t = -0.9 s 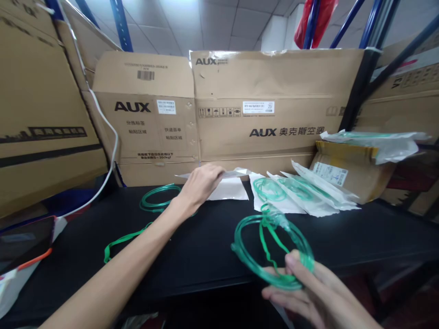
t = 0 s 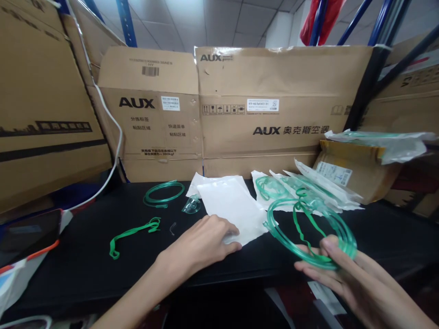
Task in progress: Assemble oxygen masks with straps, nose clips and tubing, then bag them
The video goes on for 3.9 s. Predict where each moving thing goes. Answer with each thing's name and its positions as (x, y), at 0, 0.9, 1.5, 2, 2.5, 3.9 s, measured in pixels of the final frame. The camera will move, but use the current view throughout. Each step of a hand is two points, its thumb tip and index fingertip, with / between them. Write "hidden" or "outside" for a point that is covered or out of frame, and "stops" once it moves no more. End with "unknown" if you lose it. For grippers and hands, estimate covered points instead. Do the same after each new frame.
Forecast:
oxygen mask with green strap and coiled tubing: (310, 230) hidden hidden (267, 273) (274, 272) (278, 243)
white and clear packaging bag: (232, 207) (231, 212) (225, 210) (219, 210) (217, 213) (205, 230)
left hand: (239, 245)/(239, 235) (243, 227)/(239, 236) (245, 215)/(251, 215) (250, 220)/(258, 210) (250, 221)/(260, 211) (256, 226)/(265, 222)

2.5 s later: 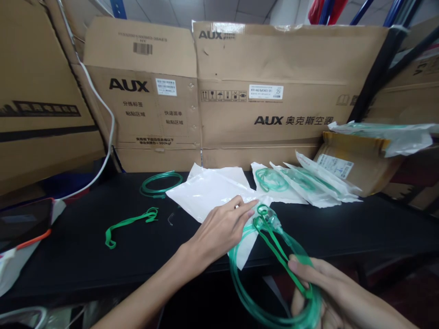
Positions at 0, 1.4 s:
oxygen mask with green strap and coiled tubing: (273, 260) (278, 234)
white and clear packaging bag: (216, 203) (203, 221)
left hand: (250, 211)/(261, 202) (256, 217)/(265, 213)
right hand: (283, 257)/(289, 282) (282, 233)/(279, 243)

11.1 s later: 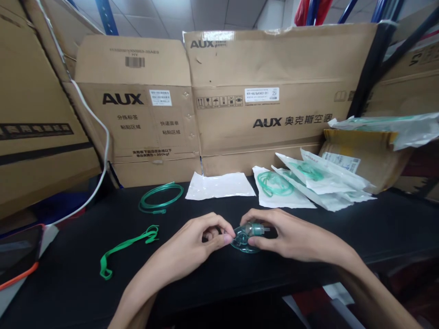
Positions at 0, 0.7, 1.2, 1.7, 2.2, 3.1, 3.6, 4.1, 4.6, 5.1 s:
clear green oxygen mask: (248, 237) (248, 241) (247, 241) (239, 222) (235, 233) (236, 232) (239, 228) (235, 223) (237, 218) (239, 217)
metal nose clip: (232, 239) (230, 235) (232, 234) (227, 214) (232, 219) (233, 227) (236, 222) (233, 217) (234, 213) (236, 213)
left hand: (233, 236)/(233, 240) (233, 233)/(233, 235) (236, 234)/(233, 234) (227, 211)/(218, 228) (232, 217)/(231, 230) (238, 233)/(230, 238) (234, 228)/(236, 232) (229, 220)/(234, 222) (231, 220)/(237, 219) (232, 216)/(234, 218)
right hand: (252, 243)/(241, 233) (252, 249)/(240, 236) (251, 248)/(239, 235) (241, 232)/(236, 217) (235, 217)/(235, 220) (240, 221)/(240, 214) (238, 222)/(239, 219) (235, 224)/(234, 217) (236, 221)/(240, 216) (238, 221)/(241, 215)

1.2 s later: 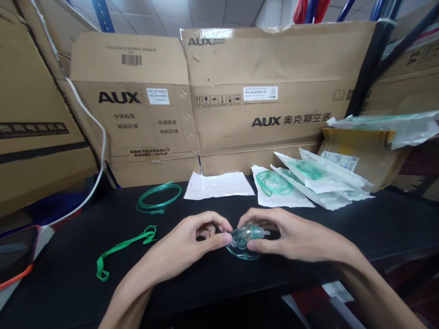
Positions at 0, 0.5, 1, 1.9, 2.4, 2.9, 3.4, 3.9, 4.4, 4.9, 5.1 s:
clear green oxygen mask: (246, 240) (237, 221) (234, 233) (235, 232) (237, 228) (234, 223) (236, 218) (238, 217) (238, 219) stops
metal nose clip: (231, 234) (226, 214) (231, 218) (232, 227) (235, 221) (231, 216) (233, 213) (235, 212) stops
left hand: (234, 234)/(232, 233) (226, 211)/(216, 228) (230, 217)/(229, 230) (237, 233)/(229, 238) (232, 227)/(234, 232) (227, 220)/(232, 222) (230, 220)/(235, 218) (230, 216)/(233, 218) (232, 217)/(233, 221) stops
right hand: (250, 248)/(238, 235) (240, 232)/(235, 217) (234, 216)/(234, 219) (238, 221)/(238, 214) (236, 222)/(237, 218) (233, 224)/(233, 217) (235, 221)/(238, 215) (237, 221)/(239, 214) (238, 223)/(241, 221) (238, 225)/(241, 224) (236, 228)/(239, 223)

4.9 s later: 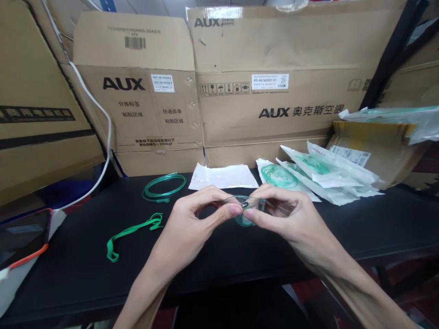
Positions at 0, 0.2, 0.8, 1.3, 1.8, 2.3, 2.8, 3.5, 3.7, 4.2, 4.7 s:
clear green oxygen mask: (246, 210) (246, 210) (248, 219) (238, 220) (241, 222) (241, 225) (241, 228) (241, 235) stops
metal nose clip: (244, 205) (244, 205) (244, 215) (241, 213) (243, 220) (243, 229) (243, 233) (244, 236) (243, 237) (242, 242) (242, 240)
left hand: (239, 207)/(240, 212) (240, 208)/(239, 212) (238, 218)/(237, 217) (237, 218)/(235, 220) (244, 222)/(240, 221) (245, 231)/(239, 232) (245, 231)/(240, 235) (234, 221)/(239, 233) (236, 221)/(240, 236) (237, 220)/(238, 240) (241, 240)/(238, 238)
right hand: (245, 215)/(248, 213) (243, 217)/(247, 212) (243, 226)/(247, 219) (245, 220)/(247, 217) (246, 223)/(246, 222) (244, 231)/(245, 232) (242, 235)/(244, 236) (240, 254)/(247, 241) (241, 256)/(242, 240) (242, 256)/(242, 249) (240, 254)/(241, 244)

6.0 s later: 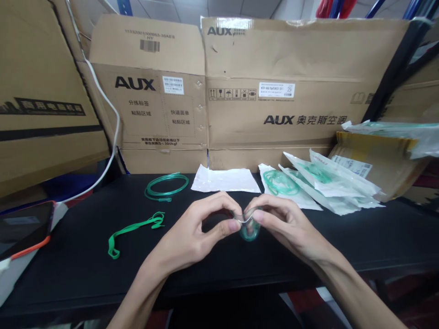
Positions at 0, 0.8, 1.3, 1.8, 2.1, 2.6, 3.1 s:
clear green oxygen mask: (249, 227) (239, 214) (242, 212) (243, 227) (257, 225) (264, 222) (271, 220)
metal nose clip: (246, 220) (236, 209) (241, 207) (237, 221) (247, 220) hidden hidden
green elastic strap: (134, 226) (134, 226) (134, 226) (134, 226) (148, 222) (214, 232) (220, 237)
left hand: (242, 223)/(242, 225) (236, 203)/(247, 211) (241, 208)/(246, 224) (195, 212)/(196, 215) (147, 220)/(154, 217) (212, 229)/(214, 225) (217, 229)/(220, 236)
right hand: (253, 217)/(247, 218) (250, 210)/(238, 205) (240, 215)/(236, 202) (234, 227)/(229, 221) (250, 226)/(244, 216) (242, 236)/(238, 234) (227, 239)/(223, 243)

